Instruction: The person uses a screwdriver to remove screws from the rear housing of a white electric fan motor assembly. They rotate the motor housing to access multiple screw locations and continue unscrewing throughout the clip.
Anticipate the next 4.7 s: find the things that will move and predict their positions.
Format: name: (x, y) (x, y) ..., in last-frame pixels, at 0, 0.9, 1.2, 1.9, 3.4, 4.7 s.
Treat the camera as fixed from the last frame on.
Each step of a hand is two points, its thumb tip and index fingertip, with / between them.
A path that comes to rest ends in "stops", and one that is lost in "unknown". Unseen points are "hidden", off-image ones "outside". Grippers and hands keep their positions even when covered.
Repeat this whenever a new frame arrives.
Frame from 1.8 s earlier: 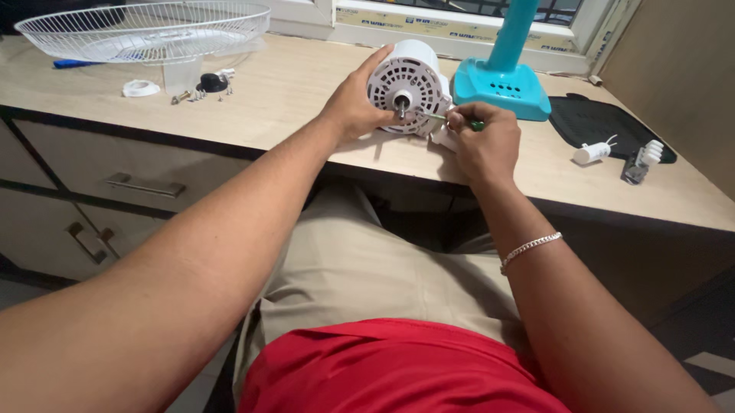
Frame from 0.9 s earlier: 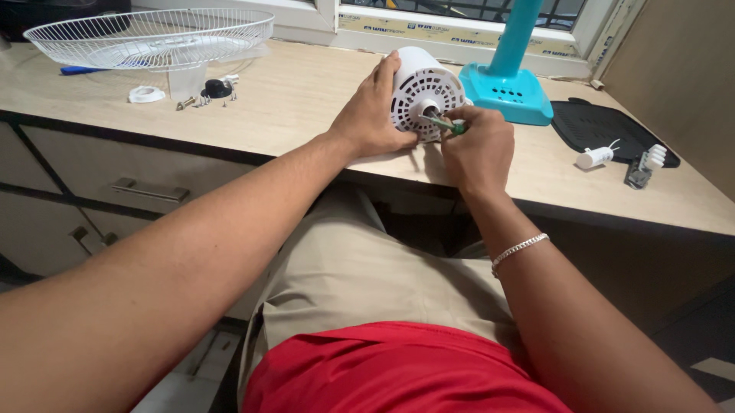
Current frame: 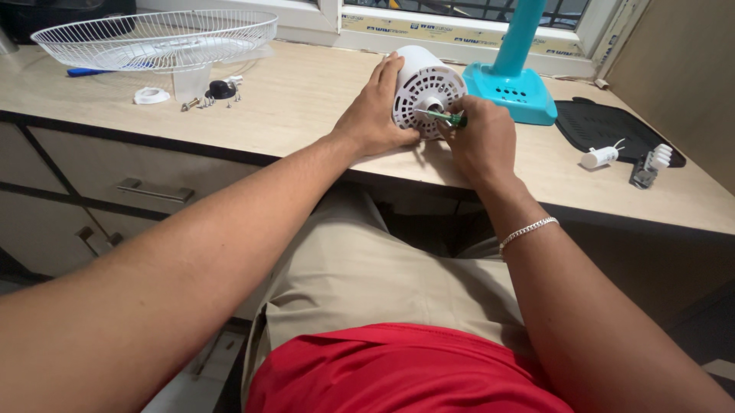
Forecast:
white fan motor assembly: (426, 92) (424, 84) (422, 80) (410, 85) (418, 77) (415, 83)
green-handled screwdriver: (448, 117) (506, 96) (488, 98) (476, 91) (415, 106) (443, 124)
left hand: (414, 136)/(398, 56) (434, 114)/(444, 86) (439, 108)/(440, 97) (370, 69)/(364, 75) (216, 114)/(218, 110) (444, 141)/(419, 107)
right hand: (440, 125)/(450, 112) (465, 92)/(462, 106) (444, 102)/(444, 113) (453, 78)/(439, 98) (397, 90)/(405, 104) (456, 99)/(456, 108)

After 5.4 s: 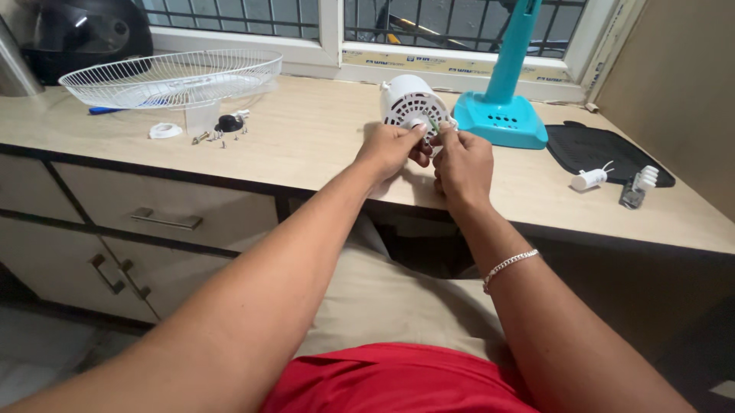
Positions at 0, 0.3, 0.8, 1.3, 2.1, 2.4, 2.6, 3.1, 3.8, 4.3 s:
white fan motor assembly: (412, 108) (413, 108) (414, 108) (417, 112) (409, 113) (410, 115) (417, 115) (436, 119) (418, 114) (412, 112)
green-handled screwdriver: (436, 127) (439, 130) (439, 130) (447, 119) (443, 119) (444, 126) (447, 134) (453, 143) (439, 151) (441, 150)
left hand: (425, 126)/(429, 151) (425, 130)/(429, 154) (430, 131)/(426, 160) (438, 127)/(407, 140) (399, 125)/(385, 98) (402, 136)/(383, 110) (410, 149)/(386, 121) (415, 141)/(420, 75) (404, 144)/(401, 99) (400, 137)/(385, 117)
right hand: (445, 123)/(433, 148) (447, 123)/(435, 147) (449, 122)/(437, 152) (457, 111)/(451, 127) (428, 109)/(437, 115) (430, 115)/(437, 119) (433, 123)/(441, 127) (440, 129)/(449, 132) (419, 141)/(426, 140) (423, 138)/(431, 139)

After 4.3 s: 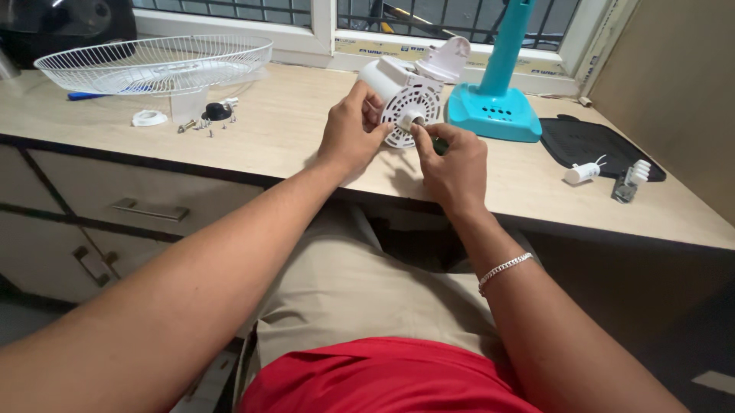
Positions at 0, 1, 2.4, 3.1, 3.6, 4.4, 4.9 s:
white fan motor assembly: (403, 101) (386, 96) (443, 106) (446, 108) (394, 112) (406, 110) (389, 111)
green-handled screwdriver: (432, 140) (437, 130) (464, 128) (461, 129) (443, 132) (479, 127) (456, 123)
left hand: (391, 127)/(376, 106) (389, 143)/(370, 140) (417, 113)/(399, 118) (423, 105)/(412, 106) (385, 133)/(370, 134) (392, 149)/(363, 97) (394, 144)/(347, 105)
right hand: (415, 128)/(422, 128) (429, 126)/(429, 122) (451, 124)/(451, 118) (451, 128)/(451, 119) (433, 132)/(429, 129) (467, 112)/(469, 112) (448, 121)/(445, 114)

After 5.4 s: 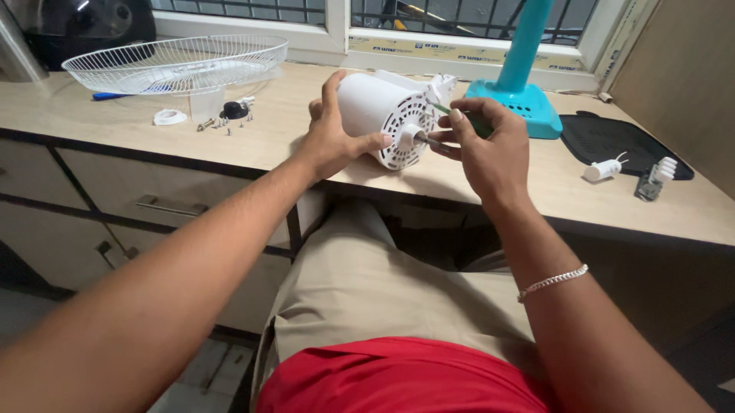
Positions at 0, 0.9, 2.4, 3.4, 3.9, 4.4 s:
white fan motor assembly: (388, 117) (397, 121) (415, 105) stops
green-handled screwdriver: (464, 118) (460, 131) hidden (434, 26) (418, 26) (421, 14)
left hand: (388, 144)/(337, 71) (394, 149)/(352, 76) (385, 51)/(376, 76) (430, 132)/(371, 50) (426, 117)/(355, 51) (421, 115)/(362, 49)
right hand: (455, 112)/(448, 108) (446, 118)/(448, 126) (458, 6)/(455, 16) (448, 7)/(449, 17) outside/(436, 3) unknown

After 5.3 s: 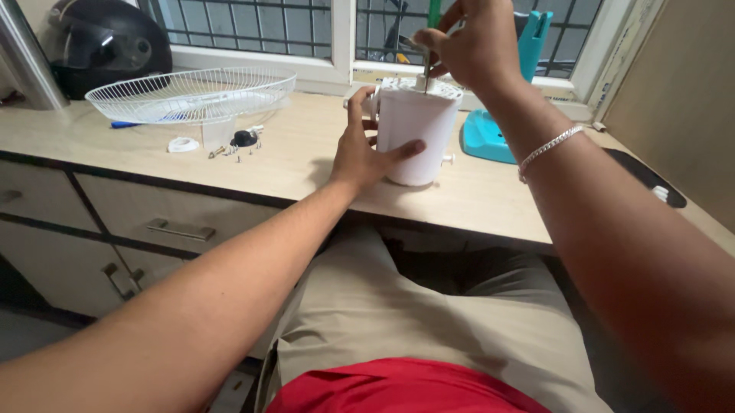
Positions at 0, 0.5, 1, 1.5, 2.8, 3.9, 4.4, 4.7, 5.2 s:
green-handled screwdriver: (432, 32) (432, 28) (430, 30) (432, 39) (440, 57) (453, 71) (454, 74) stops
left hand: (423, 147)/(372, 89) (423, 146)/(372, 88) (425, 150)/(369, 85) (430, 164)/(369, 75) (430, 165)/(371, 80) (428, 171)/(396, 92) stops
right hand: (418, 35)/(439, 23) (415, 38)/outside (425, 44)/outside (421, 56)/outside (428, 66)/(441, 11) (445, 74)/(451, 27) (442, 77)/(451, 39) (444, 77)/(452, 41) (448, 84)/(447, 46)

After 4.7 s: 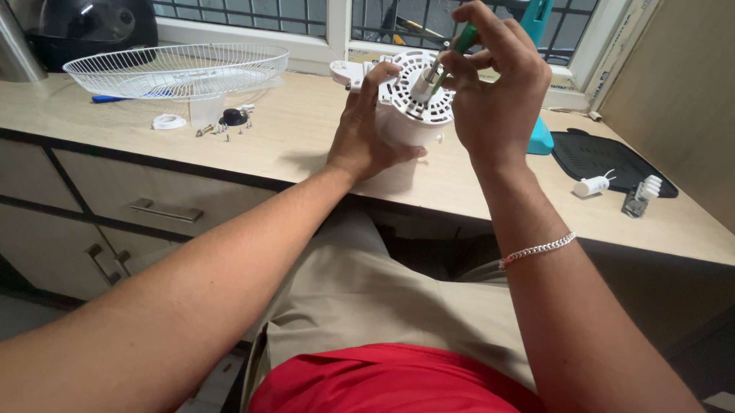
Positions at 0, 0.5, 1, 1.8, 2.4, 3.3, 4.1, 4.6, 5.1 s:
white fan motor assembly: (412, 103) (414, 104) (416, 101) (408, 93) (407, 93) (417, 98) (423, 111) (409, 98) (402, 89)
green-handled screwdriver: (457, 49) (454, 53) (475, 70) (458, 105) (439, 120) (430, 154) (447, 172) (441, 118) (427, 109)
left hand: (423, 154)/(394, 70) (423, 152)/(392, 69) (424, 151)/(389, 69) (422, 144)/(381, 64) (420, 139)/(378, 61) (416, 140)/(398, 72) (407, 150)/(419, 91) (409, 145)/(399, 74) (413, 127)/(385, 65)
right hand: (443, 53)/(454, 12) (448, 60)/(448, 17) (453, 65)/(481, 53) (431, 92)/(467, 103) (424, 111)/(451, 123) (437, 142)/(425, 140) (453, 159)/(441, 154) (412, 115)/(426, 120) (408, 101)/(428, 116)

